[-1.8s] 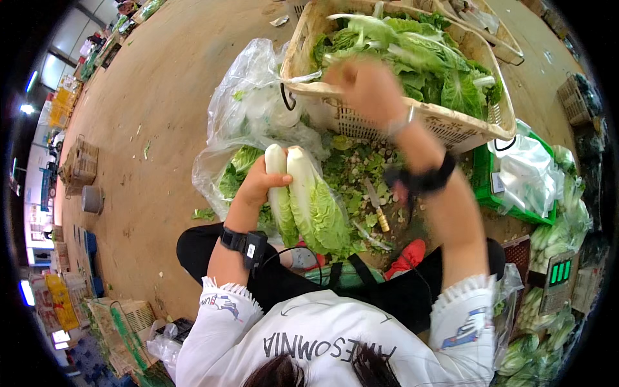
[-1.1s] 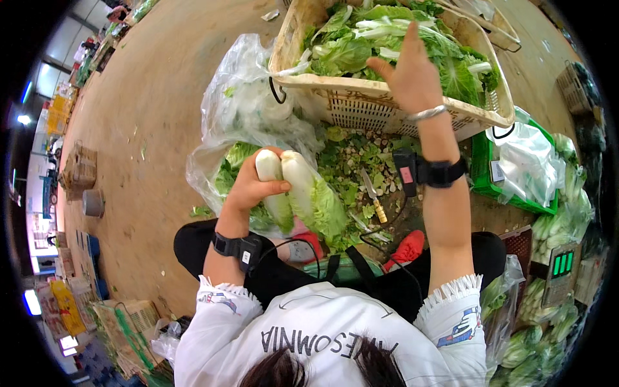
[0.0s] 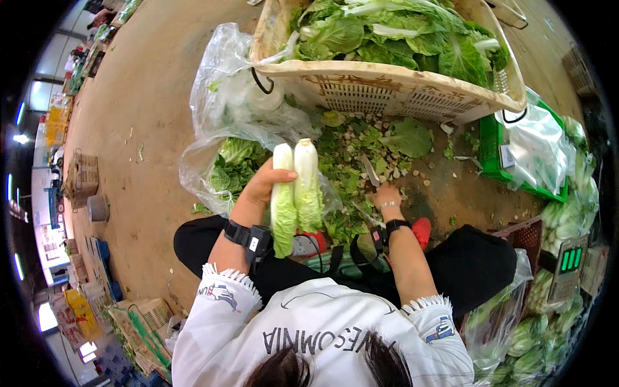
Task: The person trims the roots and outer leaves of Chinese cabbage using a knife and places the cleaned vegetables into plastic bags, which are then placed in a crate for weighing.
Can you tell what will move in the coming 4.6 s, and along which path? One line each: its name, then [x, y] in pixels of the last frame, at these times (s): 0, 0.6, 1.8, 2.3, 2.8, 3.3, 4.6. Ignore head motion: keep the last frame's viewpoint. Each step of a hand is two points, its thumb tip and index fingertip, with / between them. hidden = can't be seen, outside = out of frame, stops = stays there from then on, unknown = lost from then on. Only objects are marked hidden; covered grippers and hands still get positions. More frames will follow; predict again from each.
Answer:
pair of small Chinese cabbages: [295, 192] [303, 144] [316, 171] [513, 235] [527, 312] [483, 309] hidden
knife with yellow handle: [374, 180] [341, 146] hidden hidden hidden hidden hidden
clear plastic packing bag: [495, 314] [495, 314] [495, 314] [495, 314] [495, 314] [509, 316] hidden
left hand: [298, 176]/[311, 161] [304, 155]/[297, 134] [284, 152]/[290, 142] [497, 312]/[529, 170] [516, 322]/[536, 309] [477, 322]/[489, 316] [207, 163]/[215, 157]
right hand: [371, 202]/[388, 191] [341, 170]/[346, 159] [351, 179]/[355, 179] [470, 247]/[530, 219] [503, 345]/[519, 359] [495, 360]/[492, 361] [502, 276]/[501, 264]

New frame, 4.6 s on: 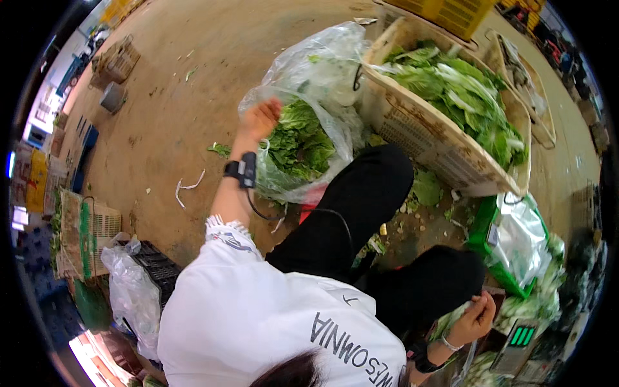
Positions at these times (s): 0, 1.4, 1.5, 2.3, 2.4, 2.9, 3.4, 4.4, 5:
Chinese cabbage with dark leaves: hidden [259, 84] [265, 78] [432, 171] [422, 171] [396, 186] [407, 174] [392, 156] [418, 190]
bunch of outer cabbage leaves: hidden hidden hidden hidden hidden [440, 207] [420, 191] [480, 74] hidden
left hand: [273, 108]/[282, 109] [252, 86]/[255, 69] [253, 78]/[257, 60] [402, 185]/[441, 149] [396, 186]/[435, 151] [377, 188]/[408, 173] [396, 198]/[422, 167] [394, 160]/[406, 141] [424, 144]/[422, 165]
right hand: [484, 292]/[483, 286] [416, 204]/[413, 202] [410, 198]/[406, 195] [430, 178]/[459, 176] [419, 180]/[447, 173] [431, 202]/[433, 174] [404, 184]/[423, 175] [483, 85]/[494, 72] [430, 187]/[434, 167]

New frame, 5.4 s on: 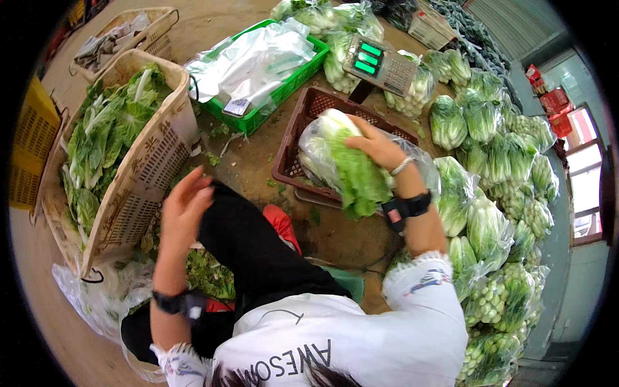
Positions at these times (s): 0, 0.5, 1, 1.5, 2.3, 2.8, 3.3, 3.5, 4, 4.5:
Chinese cabbage with dark leaves: [352, 163] [349, 135] [346, 152] hidden hidden hidden hidden hidden hidden hidden
slender leafy Chinese cabbage: hidden hidden hidden hidden [168, 333] [168, 333] [180, 339] [189, 349] [137, 330] [124, 310]
clear plastic packing bag: [363, 163] [357, 147] [351, 145] [328, 140] hidden hidden hidden hidden hidden [325, 177]
large clear bag of cabbages: [140, 335] [140, 335] [140, 335] [140, 335] [140, 335] [166, 356] [163, 347] [169, 353] [116, 359] [116, 359]
left hand: [210, 189]/[203, 168] [305, 110]/[314, 112] [337, 120]/[341, 126] [339, 101]/[340, 112] [204, 327]/[206, 331] [188, 363]/[189, 358] [195, 353]/[193, 363] [199, 359]/[198, 367] [134, 323]/[119, 324] [113, 306]/[94, 284]
right hand: [344, 144]/[340, 121] [338, 132]/[337, 111] [332, 142]/[325, 132] [323, 146]/[319, 140] [160, 208]/[159, 206] [186, 300]/[177, 303] [184, 300]/[178, 301] [192, 301]/[186, 301] [133, 330]/[115, 308] [104, 293]/[95, 274]

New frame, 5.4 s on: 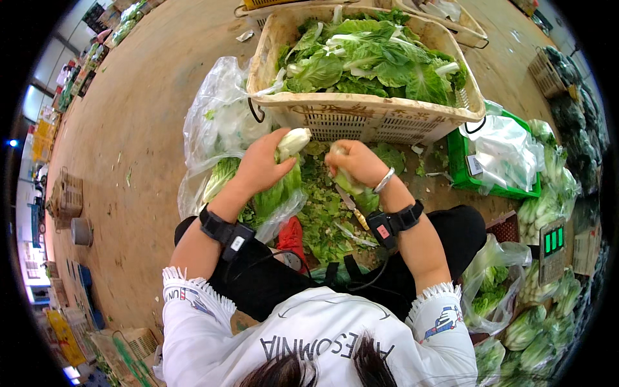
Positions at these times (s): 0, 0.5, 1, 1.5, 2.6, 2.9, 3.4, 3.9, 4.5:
knife with yellow handle: [352, 207] [352, 207] [352, 207] [357, 208] [319, 165] [319, 164] [356, 164] [359, 194] [368, 228]
slender leafy Chinese cabbage: [280, 169] [303, 173] [287, 162] [270, 186] [297, 168] [303, 167] [321, 188] [288, 172] [307, 181]
bunch of outer cabbage leaves: [354, 186] [332, 195] [307, 31] hidden hidden hidden hidden hidden hidden
left hand: [295, 163]/[291, 131] [307, 196]/[312, 146] [262, 143]/[282, 120] [259, 136]/[271, 137] [307, 174]/[305, 158] [311, 175]/[305, 161] [305, 168]/[314, 139] [257, 148]/[282, 126] [325, 151]/[328, 136]
right hand: [327, 151]/[326, 154] [322, 169]/[322, 167] [327, 17]/[341, 4] [354, 220]/[364, 214] [325, 185]/[335, 182] [323, 184]/[333, 178] [347, 177]/[346, 179] [360, 214]/[363, 207] [334, 172]/[345, 141]

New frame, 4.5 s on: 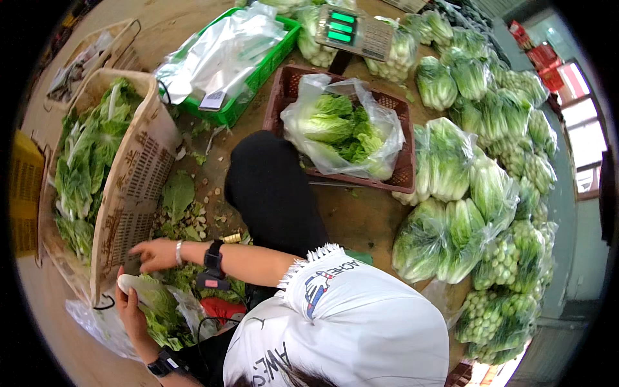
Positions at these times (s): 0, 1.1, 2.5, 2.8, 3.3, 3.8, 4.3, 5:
knife with yellow handle: [224, 241] [224, 241] [224, 241] [224, 241] [224, 241] [171, 275] [95, 325] hidden
slender leafy Chinese cabbage: [155, 300] [133, 310] [324, 120] [311, 132] hidden hidden hidden hidden
large pale Chinese cabbage: hidden hidden [159, 368] [159, 368] [156, 349] [147, 362] hidden outside
left hand: [130, 282]/[124, 267] [99, 316]/[97, 295] [161, 284]/[148, 252] [165, 358]/[163, 355] [177, 342]/[174, 346] [175, 349]/[166, 353] [128, 366]/[108, 368] [116, 358]/[117, 318]
right hand: [149, 279]/[130, 255] [99, 293]/[91, 279] [315, 146]/[321, 140] [320, 112]/[329, 104] [219, 231]/[219, 221] [215, 228]/[212, 212] [134, 349]/[116, 332] [50, 277]/[36, 258]

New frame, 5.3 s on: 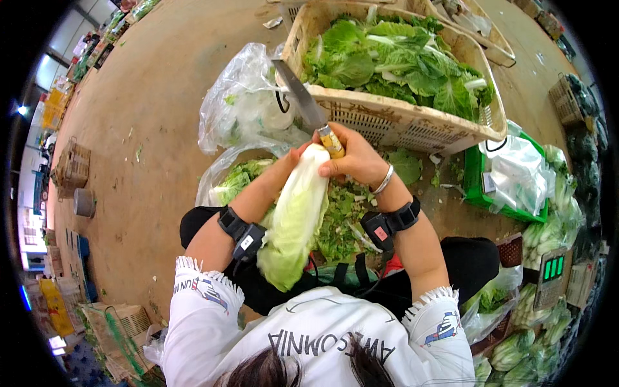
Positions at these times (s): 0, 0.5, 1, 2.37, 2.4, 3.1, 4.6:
knife with yellow handle: [311, 111] [326, 113] [336, 97] [315, 122] [309, 118] [397, 136] [320, 138]
large pale Chinese cabbage: [296, 215] [323, 205] [299, 201] [307, 131] [301, 128] [353, 214] [343, 232]
loose-leaved Chinese cabbage: hidden hidden hidden hidden hidden [230, 189] [289, 168]
left hand: [292, 142]/[327, 150] [317, 178]/[332, 161] [286, 200]/[330, 180] [321, 140]/[316, 114] [319, 134]/[313, 107] [369, 203]/[353, 194] [286, 176]/[288, 138]
right hand: [314, 167]/[318, 136] [331, 152]/[334, 140] [359, 95]/[367, 83] [347, 135]/[354, 125] [346, 129]/[352, 118] [388, 154]/[396, 146] [312, 160]/[315, 158]

